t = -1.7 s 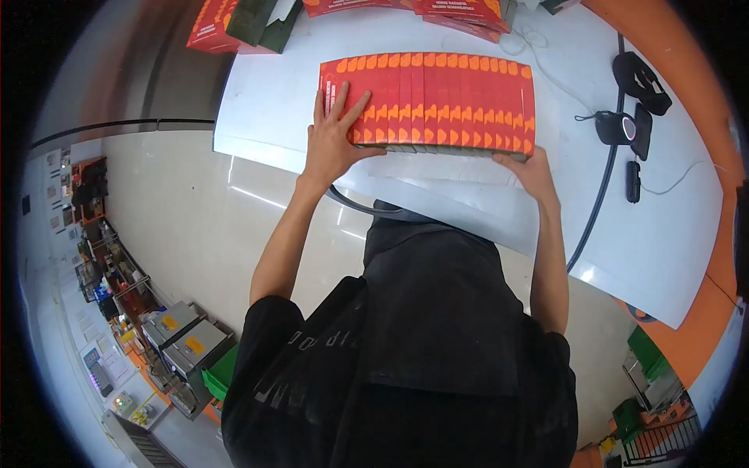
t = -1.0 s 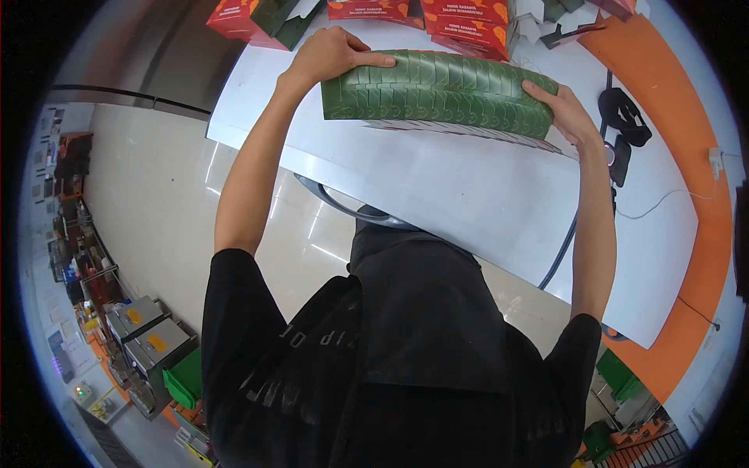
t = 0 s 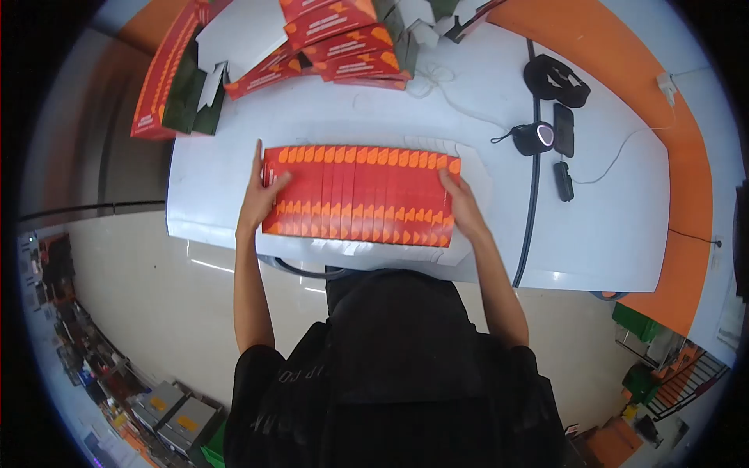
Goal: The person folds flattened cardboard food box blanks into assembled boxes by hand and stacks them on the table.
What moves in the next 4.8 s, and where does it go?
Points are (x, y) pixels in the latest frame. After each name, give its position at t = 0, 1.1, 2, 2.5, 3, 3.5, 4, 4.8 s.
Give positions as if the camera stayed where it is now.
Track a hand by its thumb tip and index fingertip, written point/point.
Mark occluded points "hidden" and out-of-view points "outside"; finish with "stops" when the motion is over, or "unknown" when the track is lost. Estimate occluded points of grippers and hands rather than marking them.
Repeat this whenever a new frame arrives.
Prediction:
red food box with white lid: hidden outside outside outside outside outside outside (470, 202)
left hand: (287, 170)/(260, 143) (326, 196)/(304, 150) (335, 180)/(312, 143) (428, 169)/(435, 152) (437, 199)/(443, 157) (449, 253)/(463, 224) (436, 257)/(437, 247) (456, 261)/(465, 245)
right hand: (443, 170)/(434, 167) (438, 156)/(428, 150) (459, 153)/(444, 143) (451, 162)/(444, 145) (456, 141)/(466, 123) outside (459, 23)/outside (478, 214)/(471, 214)

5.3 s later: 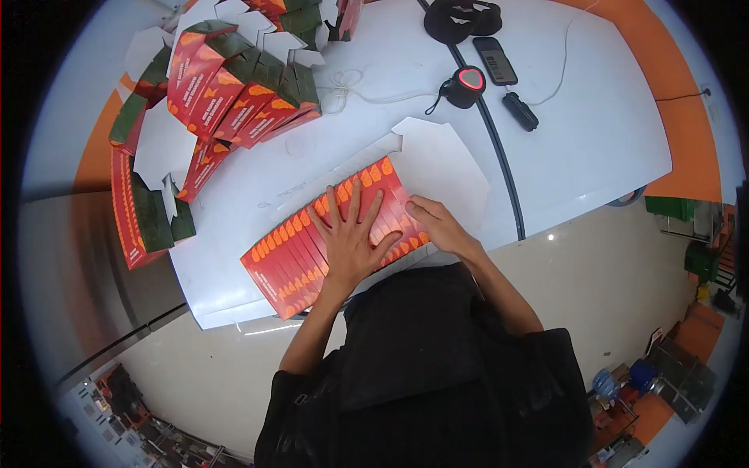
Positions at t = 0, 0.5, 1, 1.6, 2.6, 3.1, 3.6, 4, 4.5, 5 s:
red food box with white lid: (406, 201) (409, 207) (408, 207) (402, 206) (403, 224) (403, 224) (403, 224) (403, 224) hidden hidden
red food box with white lid: (185, 64) (185, 64) (185, 64) (185, 64) (185, 64) (178, 78) (307, 145) (420, 215) (404, 208) (408, 216)
left hand: (399, 233)/(379, 192) (383, 212)/(375, 180) (382, 210)/(374, 179) (382, 210)/(378, 179) (386, 183)/(391, 177) (382, 184)/(385, 181) unknown
right hand: (407, 207)/(404, 214) (392, 169)/(385, 159) (397, 174)/(385, 152) (429, 238)/(428, 233) (431, 256)/(422, 239) (177, 63)/(171, 57) unknown

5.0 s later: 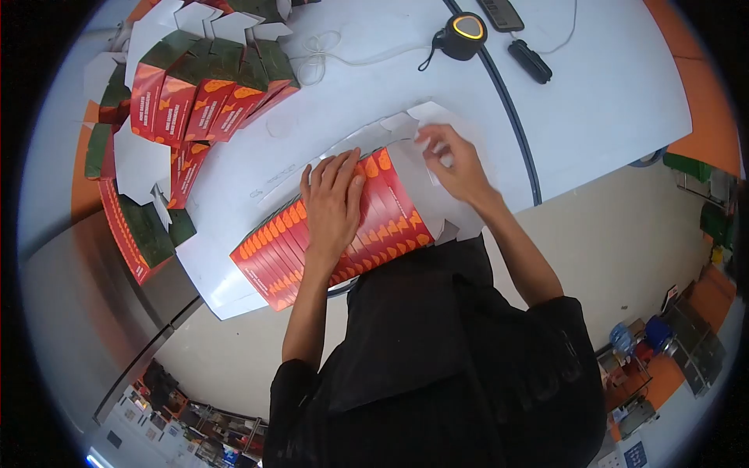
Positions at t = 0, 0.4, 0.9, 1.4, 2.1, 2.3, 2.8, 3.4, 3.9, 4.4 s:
red food box with white lid: (408, 194) (411, 196) (412, 197) (408, 196) (396, 196) (393, 194) (393, 195) (399, 196) (405, 194) (410, 194)
left hand: (362, 179)/(356, 151) (365, 167)/(361, 146) (366, 166)/(362, 147) (366, 167)/(365, 151) (367, 168)/(366, 152) (369, 167)/(368, 150) (373, 167)/(367, 150) (372, 167)/(372, 147) (378, 172)/(391, 145) (373, 174)/(379, 140)
right hand: (418, 159)/(409, 143) (400, 149)/(394, 140) (399, 147)/(392, 142) (381, 149)/(374, 138) (442, 223)/(435, 220) (441, 223)/(435, 218) (444, 220)/(442, 217) (421, 248)/(416, 235) (419, 248)/(410, 234) (426, 246)/(411, 235)

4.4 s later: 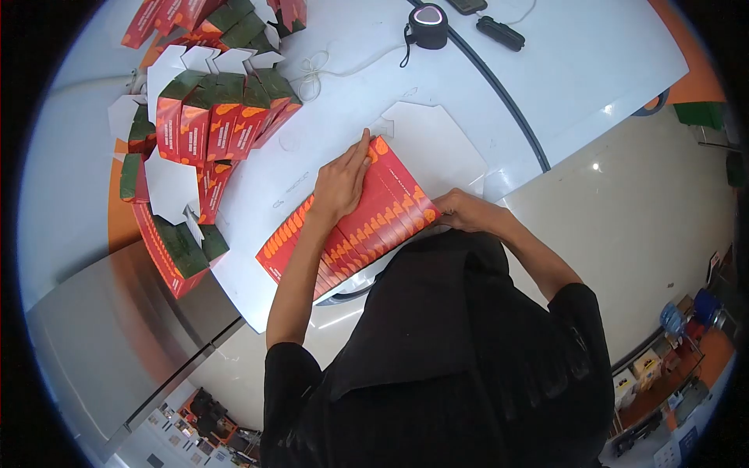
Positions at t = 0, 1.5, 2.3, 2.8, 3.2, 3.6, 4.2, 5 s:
nested stack of red food boxes: (349, 218) (344, 220) (345, 225) (339, 225) (337, 228) (328, 236) (291, 269) (291, 269)
red food box with white lid: (410, 177) (406, 176) (409, 178) (414, 179) (416, 179) (415, 172) (393, 163) (393, 163)
red food box with white lid: (169, 129) (169, 129) (169, 129) (169, 129) (169, 129) (169, 129) (155, 122) (308, 248)
left hand: (367, 160)/(367, 129) (364, 146)/(366, 147) (375, 130)/(388, 140) (373, 133)/(385, 140) (374, 136)/(384, 139) (366, 132)/(374, 120) (156, 130)/(150, 122) (215, 279)/(232, 195)
right hand: (433, 224)/(416, 215) (422, 233)/(408, 213) (431, 225)/(412, 208) (428, 222)/(408, 208) (430, 222)/(410, 208) (428, 225)/(410, 214) (449, 191)/(435, 169) (381, 280)/(370, 225)

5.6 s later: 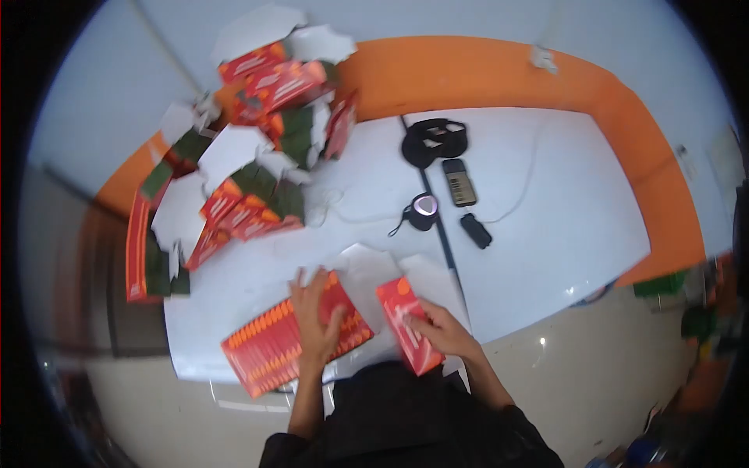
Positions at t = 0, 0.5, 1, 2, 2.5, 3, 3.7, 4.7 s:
nested stack of red food boxes: (297, 335) (291, 330) (289, 323) (297, 319) (298, 318) (301, 319) (293, 322) (284, 322)
red food box with white lid: (408, 325) (358, 296) (353, 311) (357, 313) (349, 312) (354, 312) (360, 315) (369, 314)
left hand: (349, 310)/(329, 275) (318, 325)/(285, 306) (335, 297)/(324, 273) (339, 293)/(335, 273) (340, 294)/(335, 274) (348, 269)/(347, 258) (353, 273)/(359, 270) (358, 267)/(355, 277)
right hand: (402, 320)/(399, 316) (349, 291)/(351, 289) (365, 272)/(363, 261) (387, 339)/(374, 330) (370, 345)/(368, 342) (357, 349)/(355, 333) (355, 352)/(354, 336) (365, 355)/(365, 344)

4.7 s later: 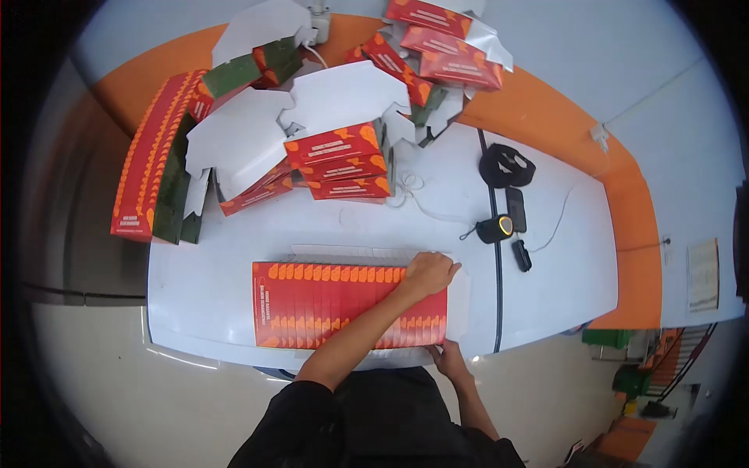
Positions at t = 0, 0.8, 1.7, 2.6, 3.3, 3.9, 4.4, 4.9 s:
nested stack of red food boxes: (350, 305) (394, 323) (394, 323) (404, 303) (352, 303) (357, 304) (359, 305) (370, 302)
red food box with white lid: (332, 145) (347, 135) (481, 324) (505, 306) (444, 302) (433, 307) (434, 307) (442, 305)
left hand: (459, 266)/(442, 273) (348, 153)/(353, 114) (466, 308)/(461, 258) (493, 276)/(486, 249) (415, 294)/(405, 262) (443, 282)/(446, 262) stops
right hand: (424, 349)/(425, 338) (478, 340)/(494, 318) (490, 378)/(517, 330) (516, 317)/(503, 310) (453, 317)/(442, 311) (444, 271)/(441, 264) (436, 267)/(437, 261) (450, 277)/(453, 250)

